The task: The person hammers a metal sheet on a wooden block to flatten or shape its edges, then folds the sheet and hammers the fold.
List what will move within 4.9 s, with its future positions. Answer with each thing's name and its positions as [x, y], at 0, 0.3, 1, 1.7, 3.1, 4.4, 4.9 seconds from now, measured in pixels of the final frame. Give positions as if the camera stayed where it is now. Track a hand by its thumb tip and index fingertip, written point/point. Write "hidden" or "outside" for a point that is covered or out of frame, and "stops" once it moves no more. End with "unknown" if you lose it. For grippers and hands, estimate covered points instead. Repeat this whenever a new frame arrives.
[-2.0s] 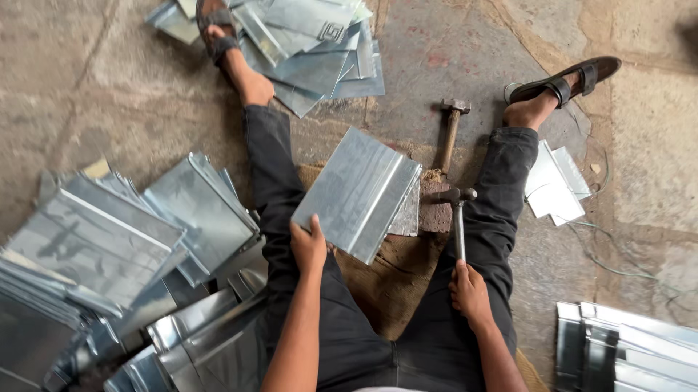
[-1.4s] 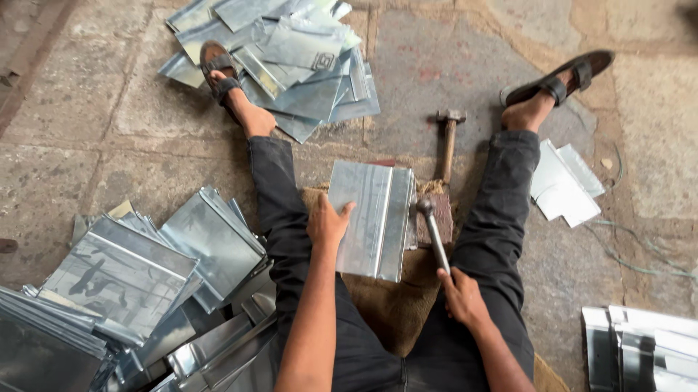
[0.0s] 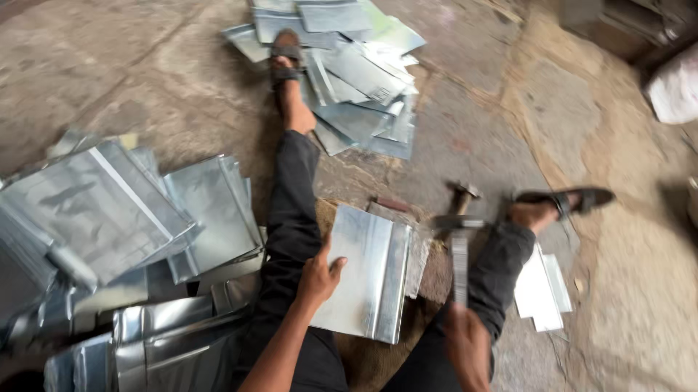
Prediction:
ridged galvanized metal sheet: [364, 273] [364, 267] [370, 263] [377, 255] [370, 239] [373, 233] [372, 232]
ball-peen hammer with steel handle: [459, 270] [622, 327] [615, 385] [623, 381] outside [637, 387] [496, 279]
left hand: [346, 249]/[329, 221] [347, 251]/[331, 224] [348, 260]/[333, 232] [349, 265]/[343, 233] [354, 255]/[350, 231] [350, 252]/[346, 229] [345, 249]/[344, 225]
right hand: [459, 306]/[449, 316] [553, 334]/[521, 320] [578, 386]/[544, 353] [556, 364]/[521, 346] outside/[547, 353] outside/[547, 368] [492, 330]/[479, 330]

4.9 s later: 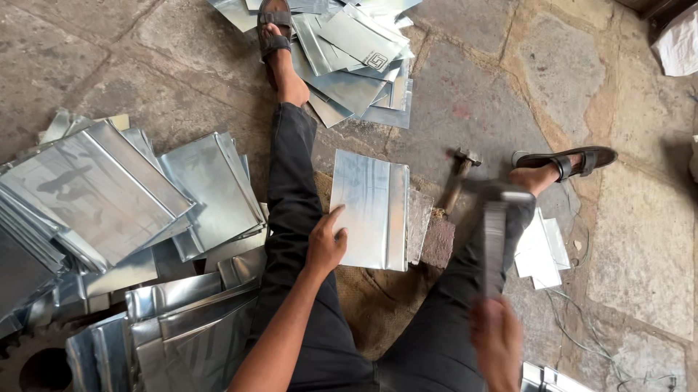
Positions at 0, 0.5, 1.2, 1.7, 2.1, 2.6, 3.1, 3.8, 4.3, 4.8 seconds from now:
ball-peen hammer with steel handle: [493, 254] [426, 267] [443, 269] [616, 359] [467, 254] [489, 285] [633, 382] [585, 332] [429, 276] [483, 311]
left hand: [343, 228]/[340, 204] [344, 224]/[325, 196] [342, 227]/[333, 203] [342, 227]/[332, 202] [343, 223]/[330, 201] [340, 229]/[324, 207] [336, 229]/[318, 210] [330, 227]/[317, 207] [332, 226]/[319, 209] [330, 227]/[313, 211]
right hand: [488, 302]/[476, 303] [438, 301]/[435, 314] [441, 302]/[439, 302] [548, 342]/[526, 313] [463, 299]/[456, 308] [456, 313]/[450, 307] [575, 379]/[549, 353] [531, 383]/[509, 349] [433, 306]/[428, 320] [458, 332]/[446, 329]

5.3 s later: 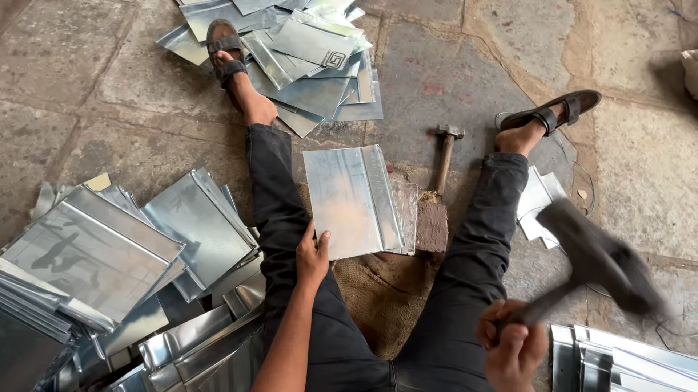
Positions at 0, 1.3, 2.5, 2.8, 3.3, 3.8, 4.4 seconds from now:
ridged galvanized metal sheet: [351, 203] [349, 205] [370, 214] [371, 225] [360, 205] [353, 219] [354, 244]
ball-peen hammer with steel handle: [562, 292] [431, 249] [445, 264] [446, 278] [445, 270] [443, 273] [442, 278]
left hand: [327, 231]/[309, 220] [323, 232]/[311, 219] [315, 248]/[319, 236] [381, 210]/[366, 187] [391, 189]/[386, 162] [394, 218]/[399, 198] [370, 293]/[385, 241]
right hand: [521, 327]/[501, 313] [436, 283]/[442, 289] [434, 286]/[436, 293] [445, 274]/[431, 280] [443, 263]/[429, 268] [438, 271]/[425, 277] [440, 270]/[426, 271]

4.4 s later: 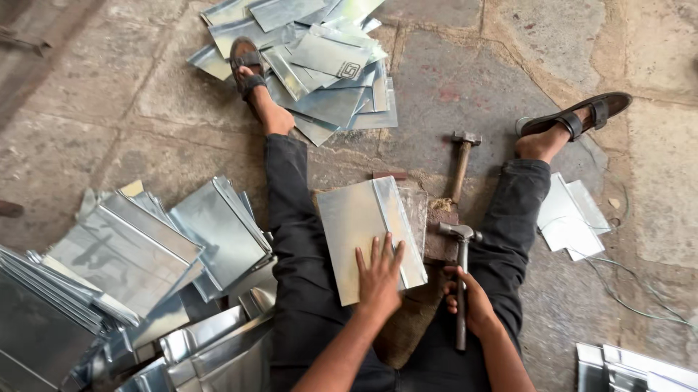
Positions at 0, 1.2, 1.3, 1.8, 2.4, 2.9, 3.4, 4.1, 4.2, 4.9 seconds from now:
ridged galvanized metal sheet: [371, 240] [371, 197] [370, 200] [370, 199] [369, 199] [367, 202] [362, 209] [383, 195] [380, 199] [362, 208]
ball-peen hammer with steel handle: [461, 278] [451, 276] [433, 263] [437, 248] [466, 238] [439, 236] [437, 237] [455, 271] [456, 271] [333, 288]
left hand: [386, 288]/[401, 238] [387, 198]/[382, 175] [386, 197]/[380, 175] [385, 192]/[381, 171] [386, 195]/[381, 172] [385, 202]/[378, 178] [384, 213]/[377, 187] [394, 214]/[408, 194] [390, 228]/[405, 207] [340, 296]/[338, 300]
right hand: [459, 269]/[445, 270] [434, 285]/[439, 286] [440, 278]/[444, 283] [442, 264]/[448, 267] [456, 252]/[456, 259] [444, 248]/[445, 257] [439, 252]/[441, 259] [443, 276]/[444, 284] [444, 275]/[445, 282] [405, 224]/[404, 203]

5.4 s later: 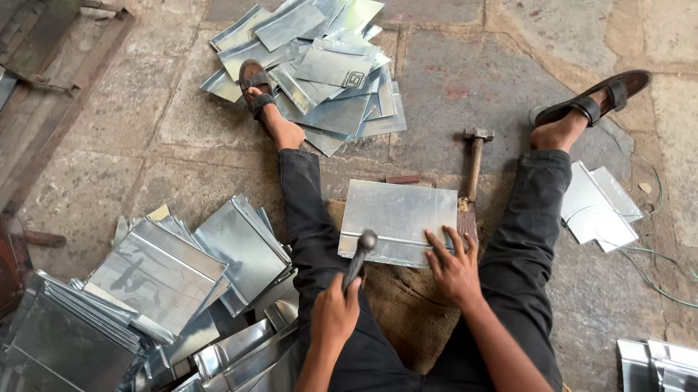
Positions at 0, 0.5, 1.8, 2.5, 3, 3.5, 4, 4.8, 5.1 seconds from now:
ridged galvanized metal sheet: [398, 223] [401, 197] [404, 198] [406, 198] [405, 196] [413, 207] [423, 216] stops
ball-peen hammer with steel handle: [354, 267] [345, 251] [367, 247] [371, 254] [370, 251] [351, 253] [355, 251] [366, 237] [370, 230]
left hand: [356, 283]/[347, 293] [350, 267]/[348, 274] [372, 257]/[364, 264] [375, 269]/[362, 267] [372, 277]/[362, 277] [357, 275]/[349, 282] [358, 273]/[351, 284] [368, 255]/[360, 263] [370, 257]/[367, 261]
right hand: [428, 254]/[428, 234] [427, 222]/[443, 202] [433, 231]/[441, 210] [438, 234]/[433, 217] [438, 232]/[430, 216] [411, 247]/[417, 229] [401, 252]/[413, 224] [402, 254]/[421, 222] [402, 254]/[420, 223]

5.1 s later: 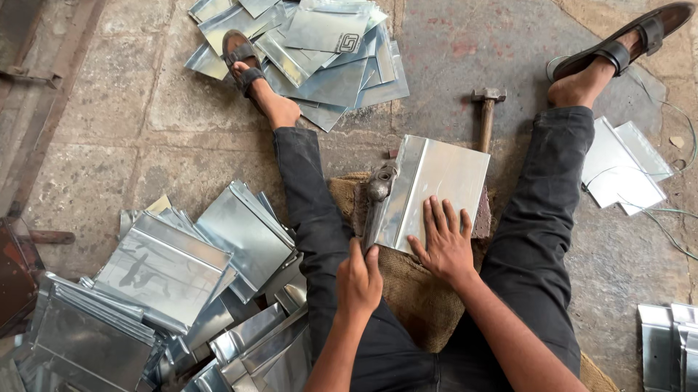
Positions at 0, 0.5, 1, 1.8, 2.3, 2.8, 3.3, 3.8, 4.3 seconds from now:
ball-peen hammer with steel handle: [372, 220] [363, 227] [363, 227] [377, 227] [375, 243] [374, 238] [377, 248] [371, 256] [367, 259]
left hand: [373, 249]/[372, 252] [365, 255]/[363, 259] [364, 256]/[364, 258] [381, 243]/[373, 241] [379, 258]/[370, 262] [378, 257]/[371, 262] [377, 269]/[370, 277] [374, 280]/[369, 285] [371, 283]/[363, 286]

